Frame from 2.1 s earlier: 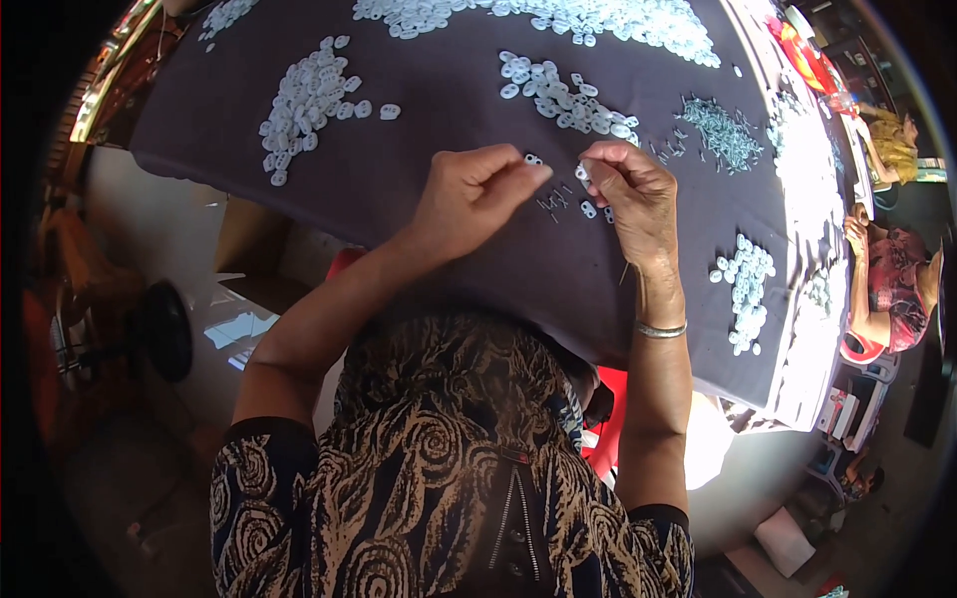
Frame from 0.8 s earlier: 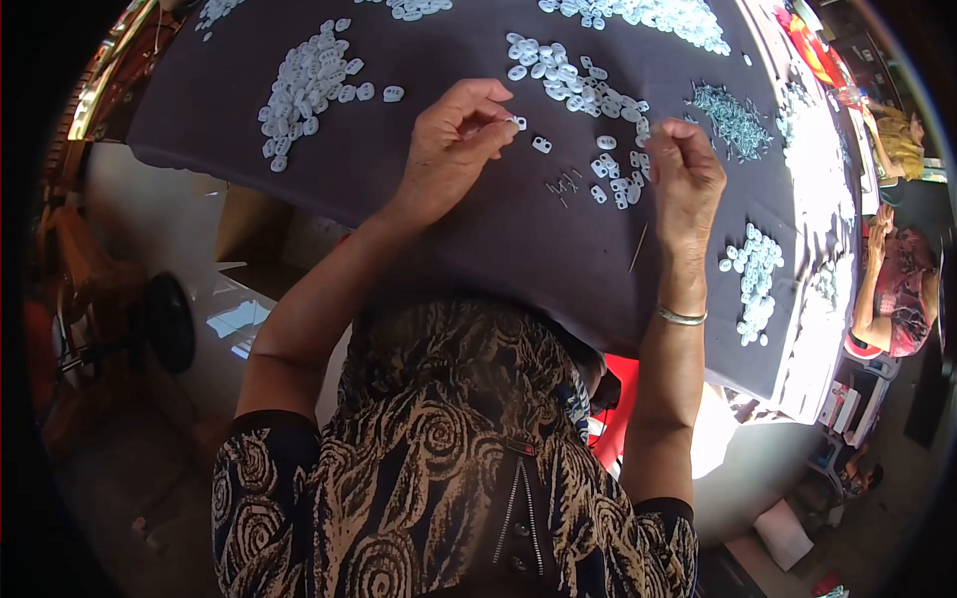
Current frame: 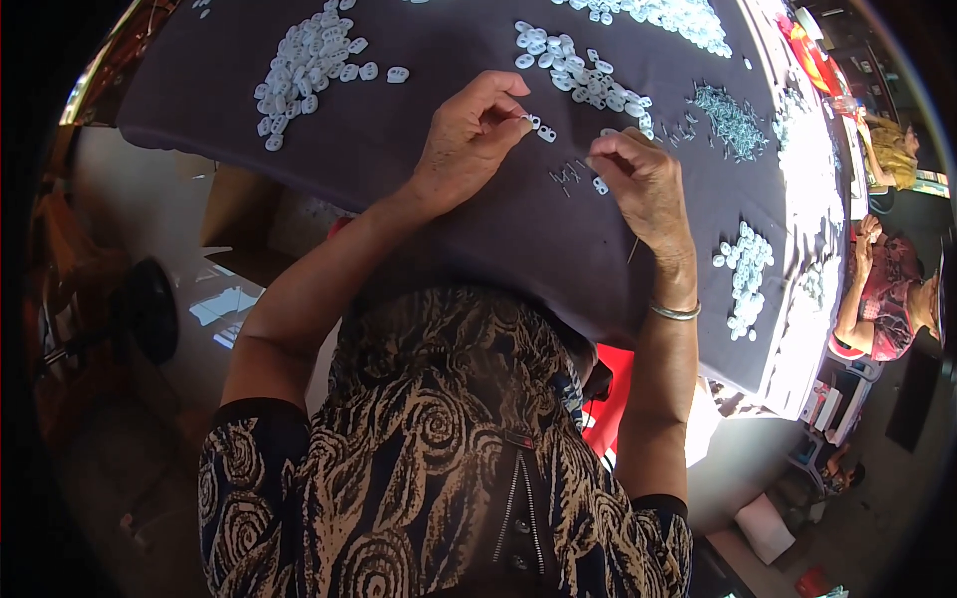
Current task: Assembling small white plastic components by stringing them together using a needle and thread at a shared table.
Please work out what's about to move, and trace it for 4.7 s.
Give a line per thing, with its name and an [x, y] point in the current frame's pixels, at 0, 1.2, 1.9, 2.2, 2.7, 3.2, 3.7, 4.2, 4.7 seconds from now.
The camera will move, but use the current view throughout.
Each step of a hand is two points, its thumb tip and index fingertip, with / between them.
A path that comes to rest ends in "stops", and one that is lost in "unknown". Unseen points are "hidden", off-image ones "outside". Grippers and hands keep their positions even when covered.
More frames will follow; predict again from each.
small white two-hole plastic piece: [534, 121] [567, 165] stops
left hand: [528, 124]/[529, 94] [558, 166]/[569, 131] [556, 164]/[567, 133] unknown
right hand: [598, 159]/[597, 151] [588, 141]/[582, 138] [576, 146]/[570, 150] [577, 145]/[569, 151] [573, 149]/[568, 155] [569, 148]/[565, 154] [640, 130]/[633, 127] [628, 136]/[630, 127] [607, 140]/[620, 138]

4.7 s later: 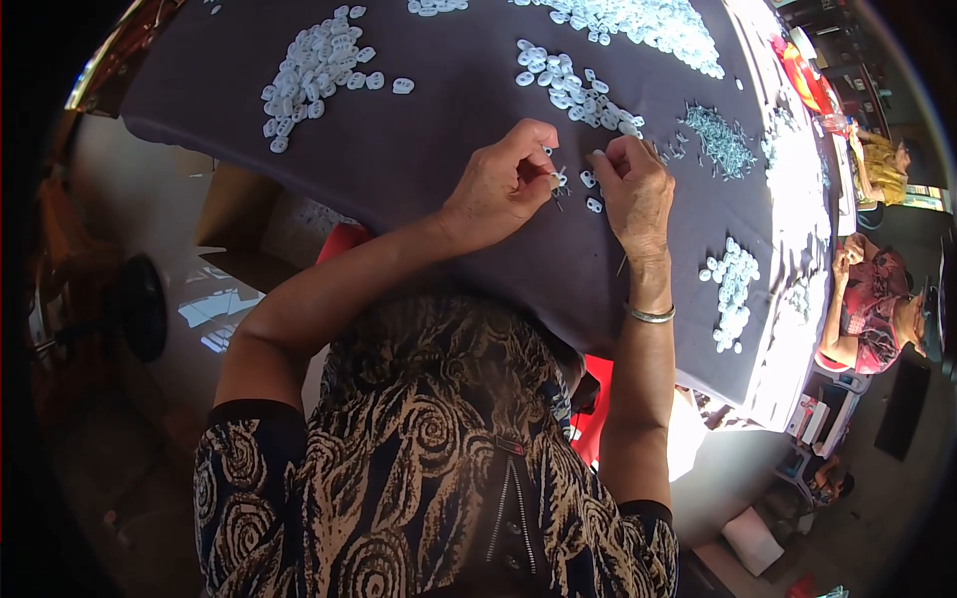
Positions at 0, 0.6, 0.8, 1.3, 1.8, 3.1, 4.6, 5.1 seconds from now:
right hand: [600, 157]/[612, 155] [602, 153]/[609, 148] [597, 150]/[605, 144] [603, 158]/[605, 152] [584, 159]/[574, 147] [578, 165]/[572, 150] stops

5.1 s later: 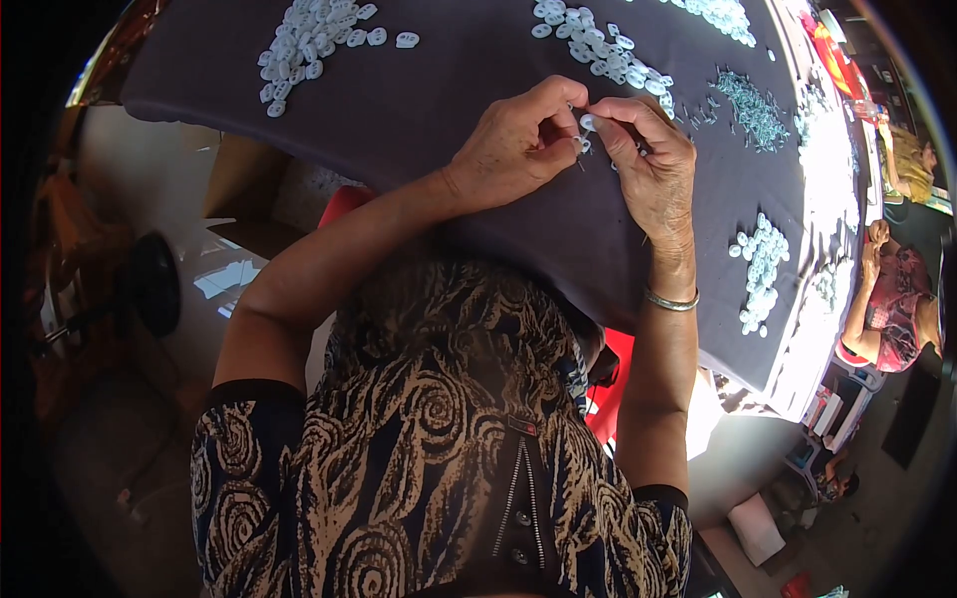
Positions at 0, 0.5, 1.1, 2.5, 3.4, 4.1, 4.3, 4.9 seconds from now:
small white two-hole plastic piece: [583, 145] [583, 145] [588, 141] [604, 145] hidden hidden hidden hidden
white oval plastic cap: [588, 121] [584, 126] [587, 130] [605, 143] hidden hidden hidden hidden
left hand: [570, 144]/[583, 104] [571, 143]/[584, 103] [576, 139]/[583, 99] [575, 134]/[588, 101] [566, 135]/[602, 115] [402, 13]/[407, 6] [490, 51]/[494, 41] [471, 54]/[480, 44]
right hand: [600, 123]/[598, 108] [598, 127]/[594, 111] [596, 128]/[592, 119] [550, 156]/[584, 136] [535, 159]/[573, 158] [658, 135]/[660, 130] [643, 132]/[641, 124] [612, 141]/[614, 129]

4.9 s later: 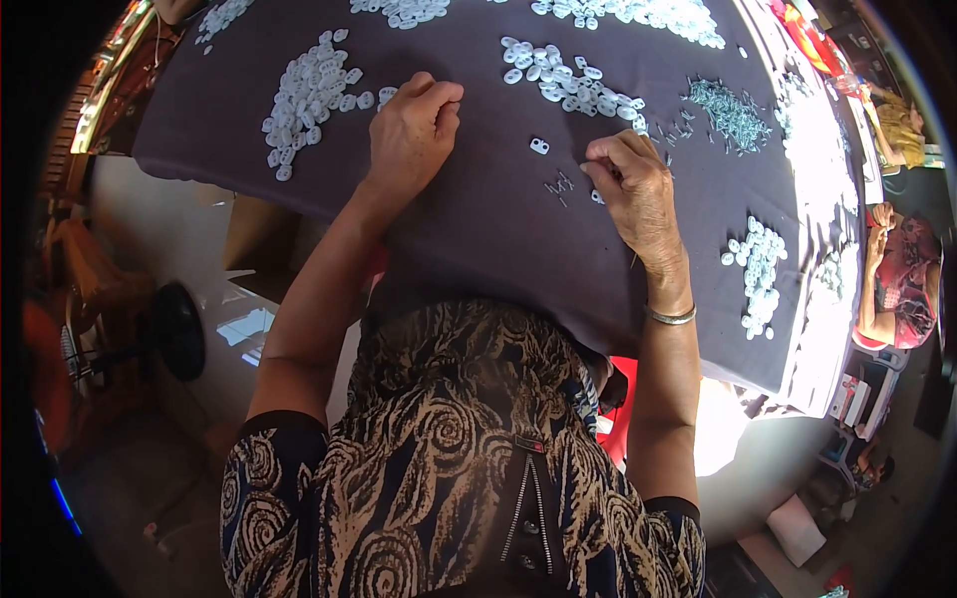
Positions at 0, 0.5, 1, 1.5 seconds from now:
left hand: [451, 104]/[458, 94] [461, 107]/[465, 96] [531, 132]/[551, 142] [519, 136]/[524, 131]
right hand: [592, 167]/[592, 156] [538, 130]/[550, 119] [533, 150]/[545, 142] [532, 139]/[546, 138]

